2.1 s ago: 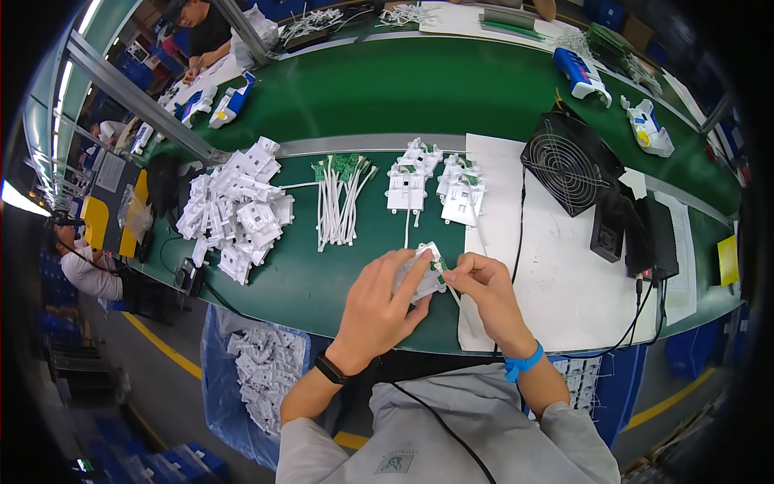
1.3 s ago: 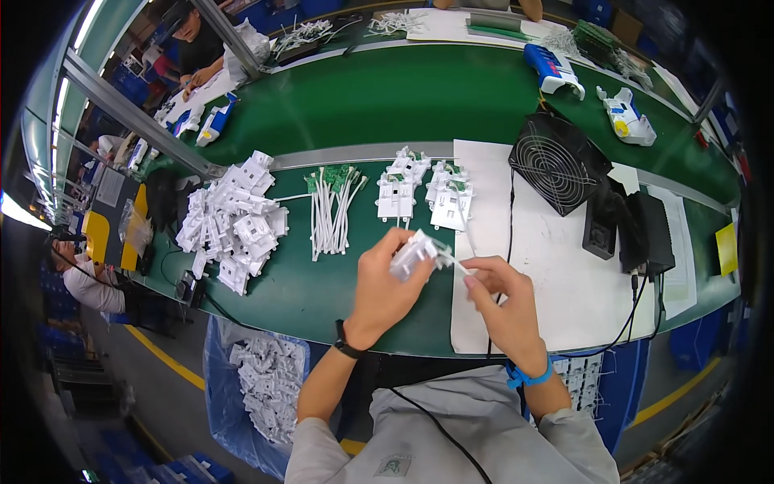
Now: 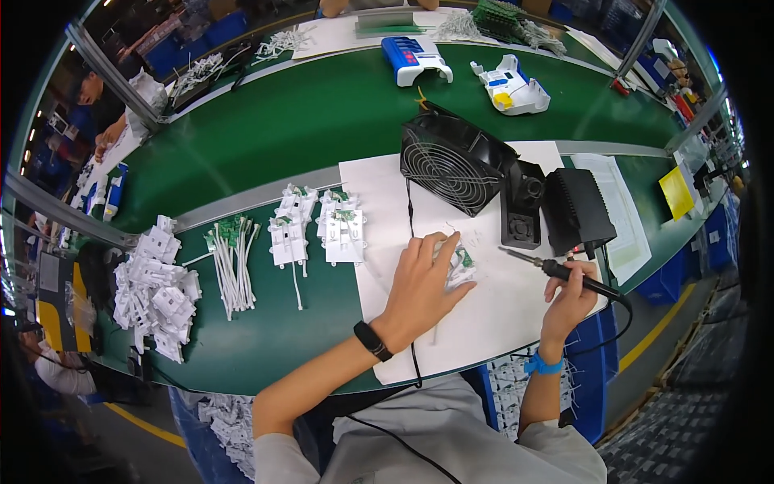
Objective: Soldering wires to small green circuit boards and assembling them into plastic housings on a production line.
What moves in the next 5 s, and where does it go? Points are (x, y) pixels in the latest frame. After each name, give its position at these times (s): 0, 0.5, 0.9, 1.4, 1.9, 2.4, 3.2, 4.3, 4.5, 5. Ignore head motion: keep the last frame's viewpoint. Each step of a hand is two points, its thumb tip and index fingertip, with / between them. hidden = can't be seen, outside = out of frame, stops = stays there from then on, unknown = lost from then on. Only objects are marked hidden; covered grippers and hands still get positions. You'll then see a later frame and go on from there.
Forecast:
black soldering iron: (560, 271) (525, 274) (519, 272) (516, 266) (522, 273) (522, 274) (542, 256) (505, 273) (506, 272) (524, 278)
left hand: (464, 279)/(456, 235) (440, 296)/(454, 268) (438, 296)/(455, 266) (436, 295)/(453, 268) (431, 292)/(451, 267) (429, 293)/(449, 268) (454, 283)/(454, 255) (452, 298)/(456, 273) stops
right hand: (576, 262)/(568, 264) (529, 263)/(536, 274) (524, 265)/(532, 277) (523, 259)/(529, 271) (529, 267)/(536, 281) (518, 271)/(528, 285) (534, 268)/(544, 261) (508, 272)/(520, 282) (511, 270)/(522, 283) (538, 270)/(543, 289)

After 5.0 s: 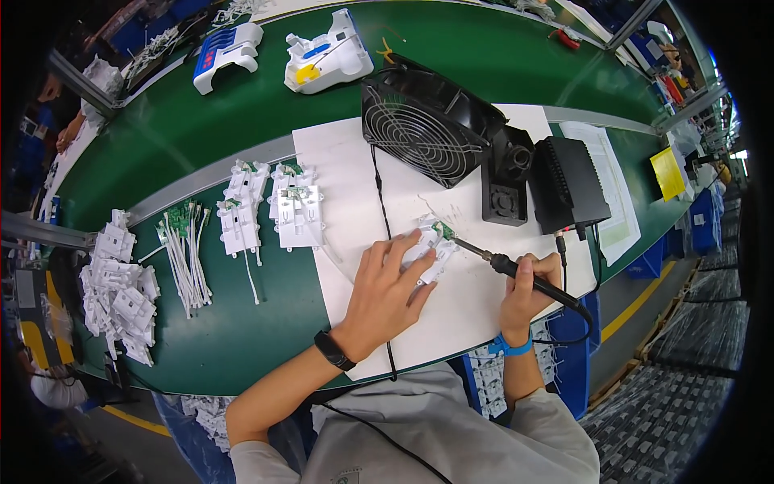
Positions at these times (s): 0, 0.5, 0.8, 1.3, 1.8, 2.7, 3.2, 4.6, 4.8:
black soldering iron: (510, 267) (502, 271) (500, 273) (557, 260) (525, 329) (481, 383) (570, 198) (537, 161) (532, 159)
right hand: (525, 253)/(529, 273) (512, 259)/(519, 278) (513, 260)/(518, 281) (571, 252)/(565, 271) (541, 329)/(543, 333) (491, 394)/(504, 384) (575, 185)/(575, 195) (529, 155)/(535, 150) (515, 163)/(533, 158)

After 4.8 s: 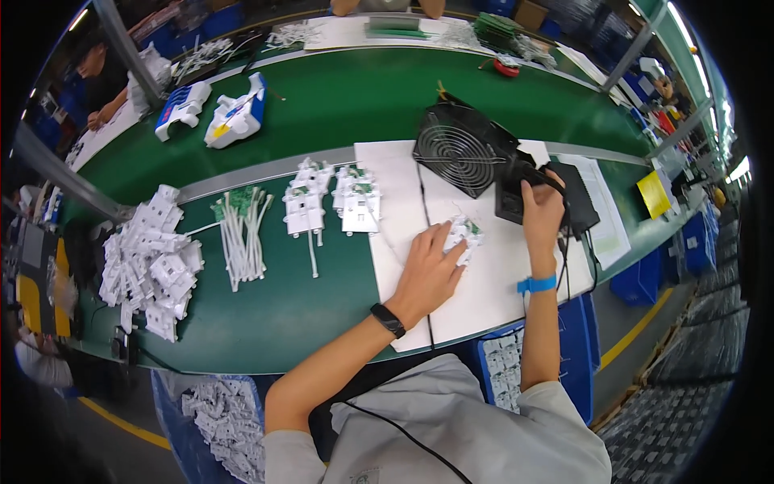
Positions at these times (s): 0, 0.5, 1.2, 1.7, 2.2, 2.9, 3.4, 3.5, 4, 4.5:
white plastic housing with wired green circuit board: (463, 240) (378, 210) (362, 224) stops
white plastic housing: (162, 322) (162, 322) (162, 322) (162, 322) (157, 334) (157, 335) (170, 322) (174, 321) (187, 320) (214, 308)
small green circuit board with white wire: hidden hidden hidden hidden hidden (214, 183) (175, 213) (172, 242) (193, 274) (234, 277)
left hand: (461, 266)/(464, 243) (389, 244)/(378, 211) (377, 259)/(355, 223) (186, 314)/(144, 315) (174, 315)/(133, 335) (172, 315)/(135, 333) (125, 346)/(174, 269) (128, 348)/(177, 263) (163, 369)/(177, 261) (193, 333)/(190, 267)
right hand: (527, 182)/(540, 179) (529, 231)/(525, 228) (519, 233)/(514, 231) (401, 333)/(394, 328) (221, 222)/(217, 210) (208, 191)/(211, 172) (179, 215)/(170, 201) (179, 236)/(176, 233) (200, 270)/(206, 277) (229, 276)/(233, 272)

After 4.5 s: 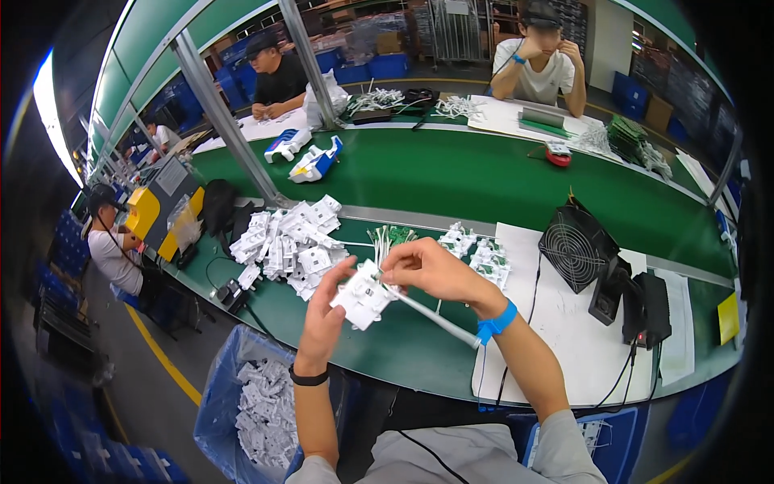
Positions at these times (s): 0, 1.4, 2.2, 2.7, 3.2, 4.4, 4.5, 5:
black soldering iron: (633, 294) (626, 286) (632, 300) (632, 299) (633, 300) (595, 332) stops
white plastic housing: (364, 295) (552, 337) (557, 325) (557, 323) (558, 322) (545, 311) (544, 312) hidden
small green circuit board with white wire: (386, 282) (563, 335) (565, 322) (564, 320) (564, 321) (551, 317) (550, 317) hidden
left hand: (342, 303)/(350, 262) (562, 335)/(565, 318) (560, 322)/(567, 307) (559, 320)/(564, 306) (560, 321)/(564, 307) (529, 327)/(550, 309) (529, 326)/(551, 310) unknown
right hand: (384, 279)/(385, 279) (621, 280)/(622, 286) (631, 288)/(630, 295) (629, 287)/(629, 293) (627, 287)/(629, 289) (608, 324)/(607, 338) stops

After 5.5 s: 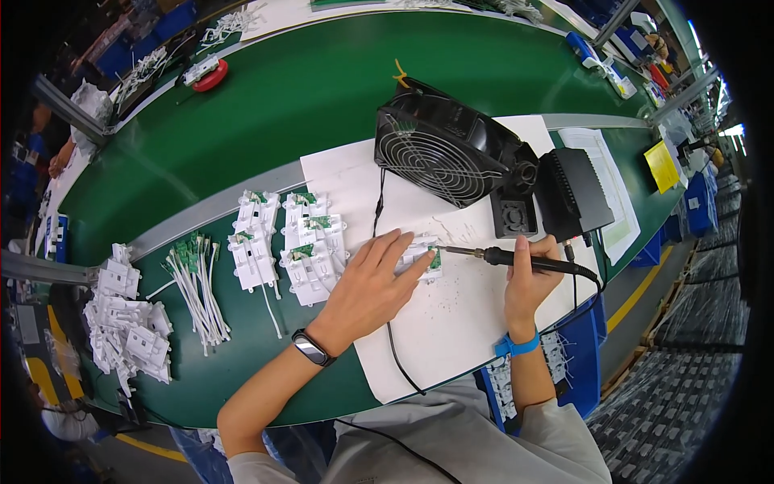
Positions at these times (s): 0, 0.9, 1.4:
black soldering iron: (503, 257) (503, 278) (496, 280)
right hand: (516, 234)/(523, 256) (515, 260)/(522, 279) (506, 264)/(517, 282)

